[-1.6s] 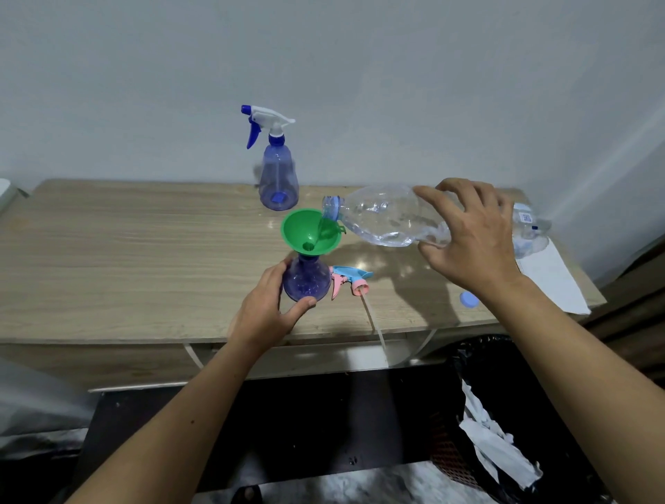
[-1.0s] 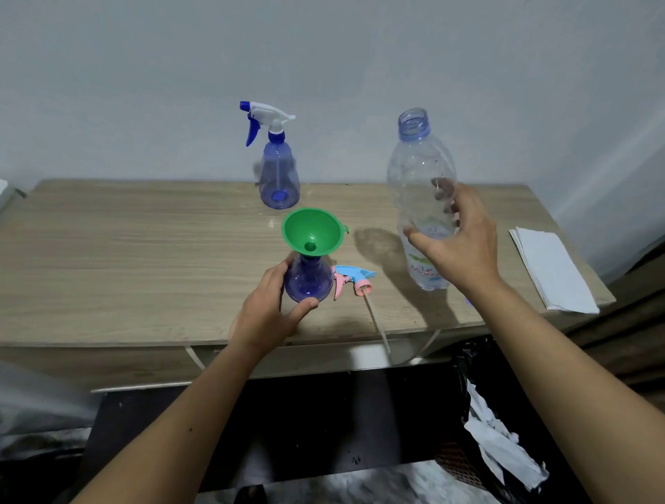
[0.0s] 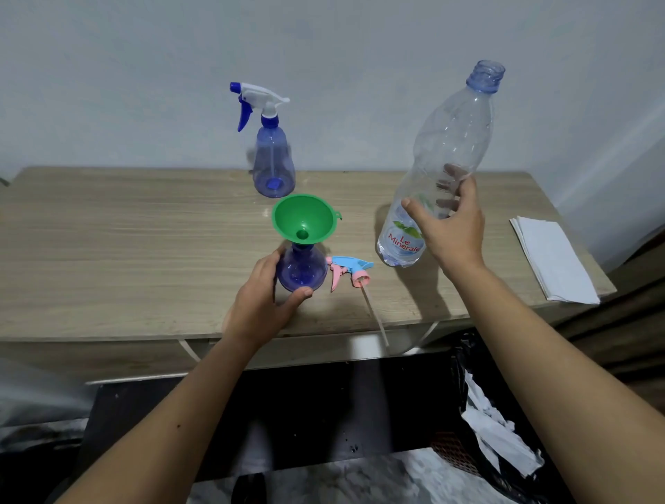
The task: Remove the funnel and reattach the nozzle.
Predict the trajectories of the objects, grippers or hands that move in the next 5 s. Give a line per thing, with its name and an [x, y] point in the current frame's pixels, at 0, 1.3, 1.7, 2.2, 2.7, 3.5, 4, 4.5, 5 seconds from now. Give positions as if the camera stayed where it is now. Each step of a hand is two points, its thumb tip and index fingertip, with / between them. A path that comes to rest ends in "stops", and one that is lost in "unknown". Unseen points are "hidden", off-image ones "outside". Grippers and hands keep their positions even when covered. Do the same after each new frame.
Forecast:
green funnel: [303, 220] [296, 208] [300, 198] [316, 196] [322, 220] [311, 222] stops
blue and pink spray nozzle: [350, 268] [350, 268] [350, 268] [350, 268] [350, 268] [349, 266] [355, 259] [346, 167] [316, 113]
right hand: [406, 199]/[442, 172] [324, 224]/[321, 217] [334, 214]/[333, 210] [345, 213]/[345, 209] [350, 238]/[351, 232] [347, 273]/[362, 269] [356, 265]/[369, 260] [354, 193]/[359, 183] [319, 152]/[328, 140]

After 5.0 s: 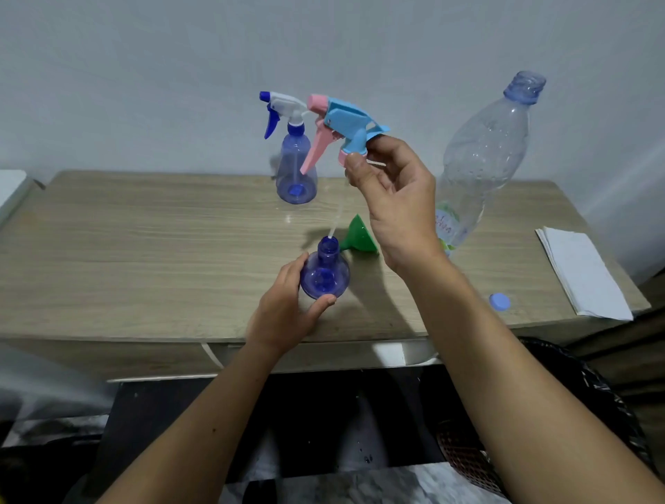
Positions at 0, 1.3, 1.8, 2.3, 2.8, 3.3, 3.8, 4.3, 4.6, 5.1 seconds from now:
blue and pink spray nozzle: [346, 123] [327, 226] [328, 229] [337, 225] [334, 224] [331, 224] [336, 227] stops
right hand: [351, 162]/[359, 150] [333, 248]/[339, 236] [329, 253]/[334, 236] [322, 256]/[340, 242] [320, 260]/[339, 236] [330, 256]/[336, 234] [325, 260]/[339, 240] [325, 259]/[332, 236] [326, 255]/[330, 236] [327, 254]/[335, 236]

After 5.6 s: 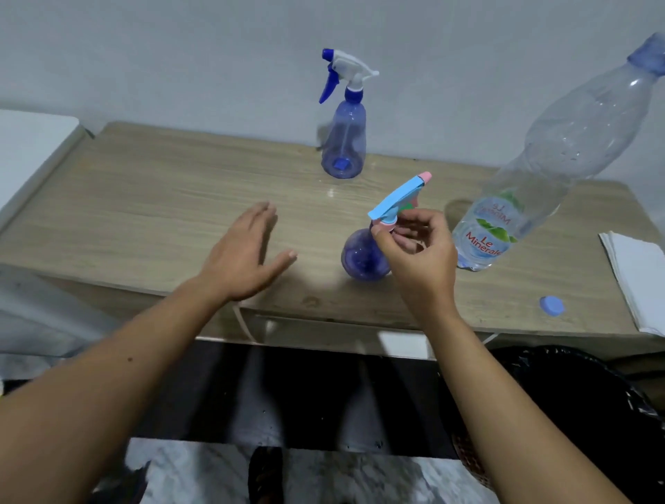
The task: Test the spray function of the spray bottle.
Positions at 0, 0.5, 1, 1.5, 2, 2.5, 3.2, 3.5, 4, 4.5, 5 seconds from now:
round purple spray bottle: [366, 255] [353, 267] [385, 309] [375, 305] [372, 307] [340, 261] [338, 248] [323, 231] [268, 148] [273, 142] [275, 142]
blue and pink spray nozzle: [398, 198] [375, 188] [335, 223] [335, 216] [331, 220] [336, 182] [342, 190] [323, 170] [256, 82] [262, 80] [264, 81]
left hand: [296, 249]/[270, 203] [267, 240]/[238, 203] [268, 242]/[238, 204] [268, 242]/[238, 204] [267, 241]/[237, 203] [274, 254]/[258, 218] [346, 269]/[332, 226] [330, 250]/[316, 209] [278, 166]/[263, 131] [282, 157]/[269, 126] [283, 153]/[264, 116]
right hand: [376, 224]/[401, 215] [364, 197]/[361, 192] [319, 224]/[337, 251] [325, 220]/[337, 246] [327, 226]/[343, 246] [333, 215]/[326, 195] [342, 220]/[346, 195] [327, 203]/[330, 177] [267, 116]/[275, 93] [273, 113]/[285, 92] [279, 124]/[291, 103]

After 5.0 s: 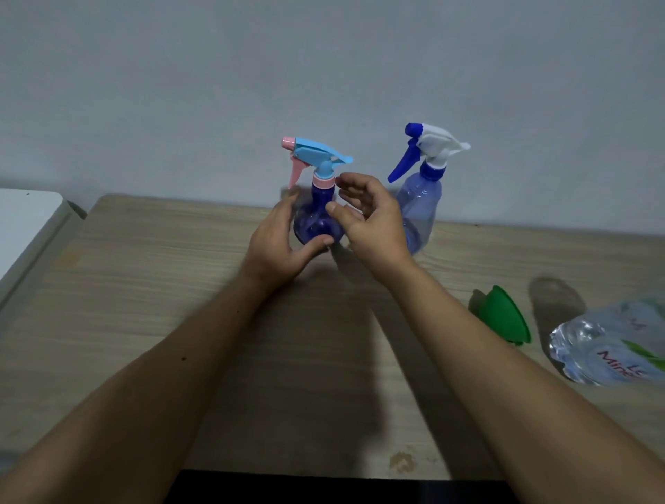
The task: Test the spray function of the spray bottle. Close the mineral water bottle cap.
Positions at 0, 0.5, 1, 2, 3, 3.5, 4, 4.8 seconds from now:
clear mineral water bottle: [621, 341] [621, 341] [621, 341] outside outside outside outside outside
left hand: [332, 237]/[305, 190] [354, 297]/[320, 250] outside/[662, 264] outside outside outside outside outside
right hand: [332, 206]/[345, 178] [406, 290]/[416, 271] [645, 443]/[657, 431] outside outside outside outside outside

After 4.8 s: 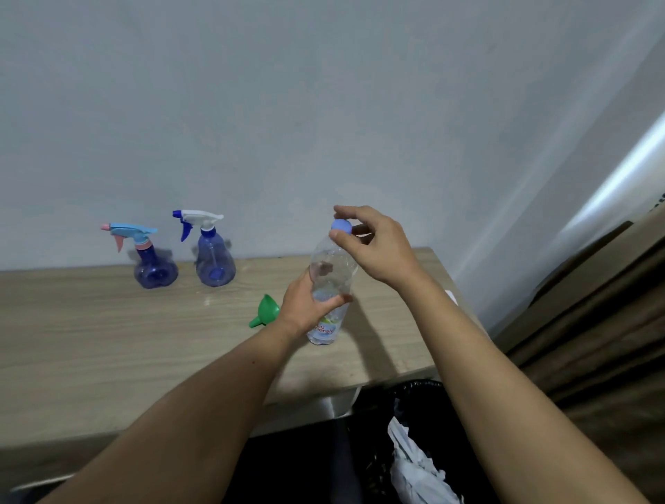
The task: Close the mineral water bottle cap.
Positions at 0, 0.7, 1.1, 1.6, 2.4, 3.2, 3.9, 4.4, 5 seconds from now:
clear mineral water bottle: [331, 281] [334, 280] [331, 279] [329, 279] [332, 276] [316, 236] [302, 208] [315, 253] [315, 253]
green funnel: [266, 311] [266, 311] [266, 311] [266, 311] [266, 309] [263, 279] [266, 268] [261, 266] [261, 266]
small blue bottle cap: [341, 228] [347, 227] [344, 229] [342, 231] [344, 226] [322, 184] [307, 162] stops
left hand: [354, 296]/[333, 270] [356, 297]/[331, 267] [353, 300]/[324, 261] [277, 334]/[245, 297] [276, 328]/[261, 298] [270, 294]/[257, 266] [267, 278]/[257, 256] [270, 278]/[250, 252] [347, 312]/[340, 293]
right hand: [334, 234]/[336, 217] [339, 234]/[343, 222] [333, 238]/[344, 212] [324, 290]/[355, 260] [308, 318]/[339, 292] [301, 278]/[322, 258] [288, 249]/[310, 230] [295, 261]/[322, 242] [381, 315]/[392, 306]

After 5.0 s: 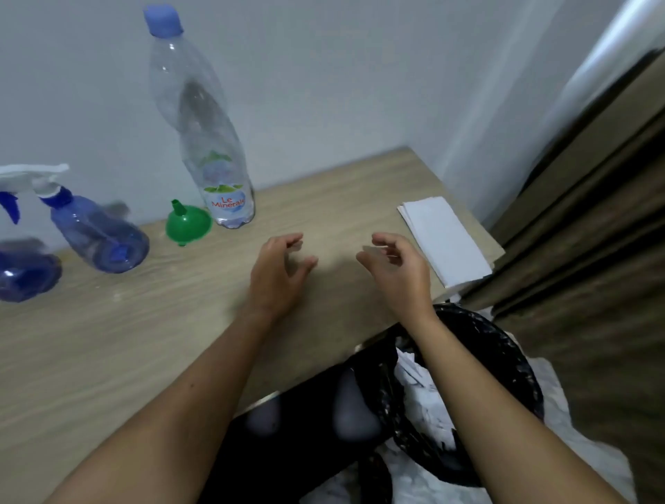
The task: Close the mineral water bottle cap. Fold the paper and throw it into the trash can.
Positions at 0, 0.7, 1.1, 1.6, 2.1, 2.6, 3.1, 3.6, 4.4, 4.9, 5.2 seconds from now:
white paper sheet: [445, 241] [445, 241] [445, 237] [454, 238] [453, 239] [451, 238] [450, 242] [416, 246] [324, 273] [280, 292] [263, 322]
left hand: [313, 261]/[299, 238] [435, 246]/[432, 236] [434, 243]/[433, 242] [445, 237]/[444, 237] [459, 252]/[458, 247] [451, 238]/[447, 239] [451, 246]/[452, 223] [374, 233]/[378, 229] [278, 259]/[278, 260] [235, 264]/[228, 276] [220, 293]/[213, 299]
right hand: [359, 255]/[371, 239] [448, 269]/[458, 263] [460, 265]/[457, 271] [466, 262]/[462, 266] [470, 259]/[467, 262] [469, 253]/[466, 253] [477, 248]/[475, 251] [450, 266]/[449, 267] [368, 280]/[365, 278] [308, 291]/[322, 266] [300, 305]/[298, 295]

